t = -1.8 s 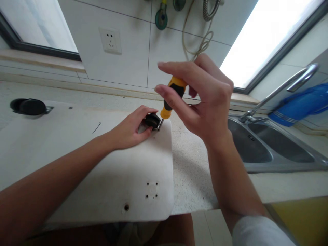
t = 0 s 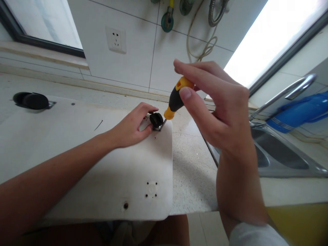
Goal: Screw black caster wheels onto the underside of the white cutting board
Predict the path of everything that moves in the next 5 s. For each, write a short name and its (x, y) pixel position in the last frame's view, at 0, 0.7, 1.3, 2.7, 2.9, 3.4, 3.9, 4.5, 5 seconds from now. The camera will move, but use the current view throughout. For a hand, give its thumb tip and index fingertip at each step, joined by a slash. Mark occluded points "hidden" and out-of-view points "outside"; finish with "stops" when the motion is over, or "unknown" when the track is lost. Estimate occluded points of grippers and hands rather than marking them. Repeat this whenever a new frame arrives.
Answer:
yellow and black screwdriver: (175, 103) (176, 102) (174, 101) (177, 107) (172, 99) (174, 100) (195, 99) (190, 98) (209, 165)
left hand: (150, 126)/(160, 111) (151, 127)/(161, 112) (150, 126)/(160, 111) (151, 124)/(160, 112) (150, 124)/(159, 112) (152, 126)/(159, 114) (156, 127)/(162, 115) (156, 128)/(160, 111) (159, 123)/(159, 106)
right hand: (179, 93)/(167, 72) (174, 84)/(173, 79) (190, 86)/(168, 66) (170, 90)/(174, 87) (171, 104)/(162, 67) (166, 103)/(164, 76) (178, 84)/(193, 85) (178, 84)/(193, 82) (233, 167)/(229, 165)

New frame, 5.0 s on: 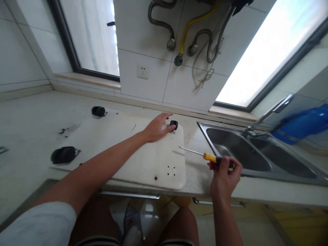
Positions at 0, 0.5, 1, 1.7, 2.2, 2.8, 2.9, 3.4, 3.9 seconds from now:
yellow and black screwdriver: (211, 158) (204, 167) (203, 169) (203, 170) (209, 180) (223, 204) (221, 205) (232, 209) (231, 147)
small dark screw: hidden hidden hidden hidden (123, 138) (171, 192) (171, 194) (178, 182) (186, 132)
left hand: (175, 128)/(174, 117) (83, 101)/(73, 112) (75, 135)/(68, 137) (61, 126)/(59, 129) (121, 140)/(120, 131) (173, 199)/(171, 186) (174, 200)/(172, 188) (178, 183)/(178, 181) (184, 117)/(180, 113)
right hand: (226, 156)/(226, 159) (216, 163)/(218, 164) (215, 164)/(216, 165) (217, 166)/(217, 167) (231, 181)/(226, 178) (263, 218)/(252, 208) (257, 218)/(250, 209) (267, 224)/(270, 223) (255, 145)/(259, 150)

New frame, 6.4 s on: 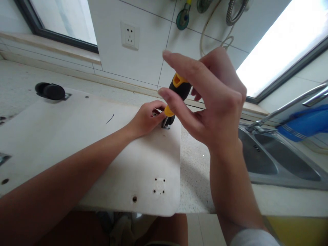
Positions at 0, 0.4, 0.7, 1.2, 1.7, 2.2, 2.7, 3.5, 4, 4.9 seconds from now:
yellow and black screwdriver: (176, 96) (174, 101) (176, 100) (176, 98) (176, 99) (175, 99) (180, 103) (180, 103) (178, 99) (173, 110)
right hand: (174, 87)/(165, 60) (176, 92)/(169, 57) (183, 91)/(169, 55) (180, 93)/(172, 63) unknown

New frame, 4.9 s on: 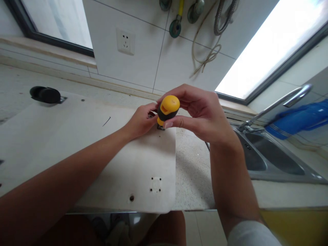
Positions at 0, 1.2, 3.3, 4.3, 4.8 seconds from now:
yellow and black screwdriver: (166, 111) (170, 102) (193, 178) outside hidden
small dark screw: hidden hidden hidden outside (173, 237)
left hand: (165, 113)/(163, 113) (164, 113)/(167, 114) outside unknown
right hand: (162, 127)/(162, 103) (169, 105)/(166, 83) (212, 156)/(204, 152) unknown

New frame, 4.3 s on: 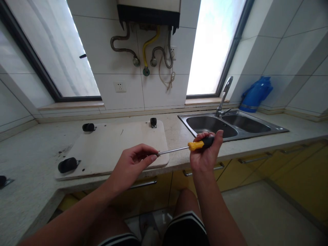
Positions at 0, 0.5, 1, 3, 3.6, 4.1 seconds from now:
yellow and black screwdriver: (194, 146) (196, 146) (191, 121) hidden (146, 100) (143, 105)
small dark screw: (158, 154) (159, 149) (160, 121) hidden hidden hidden
left hand: (158, 156)/(158, 155) (160, 149)/(160, 147) (159, 122)/(161, 120) (159, 127)/(153, 115) stops
right hand: (223, 128)/(210, 137) (230, 134)/(218, 138) (215, 106)/(207, 113) unknown

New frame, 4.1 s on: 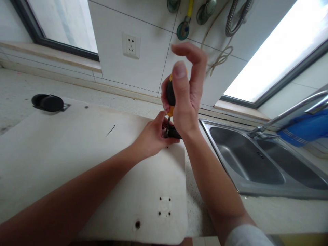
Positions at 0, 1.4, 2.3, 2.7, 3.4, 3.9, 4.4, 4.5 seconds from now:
yellow and black screwdriver: (171, 96) (171, 99) (177, 103) (178, 100) (166, 103) (163, 106) stops
right hand: (168, 65)/(169, 57) (172, 84)/(154, 70) (167, 93)/(161, 78) (171, 94)/(166, 80) (165, 97)/(153, 67) (167, 101)/(144, 79) (173, 98)/(152, 76) (171, 98)/(152, 80)

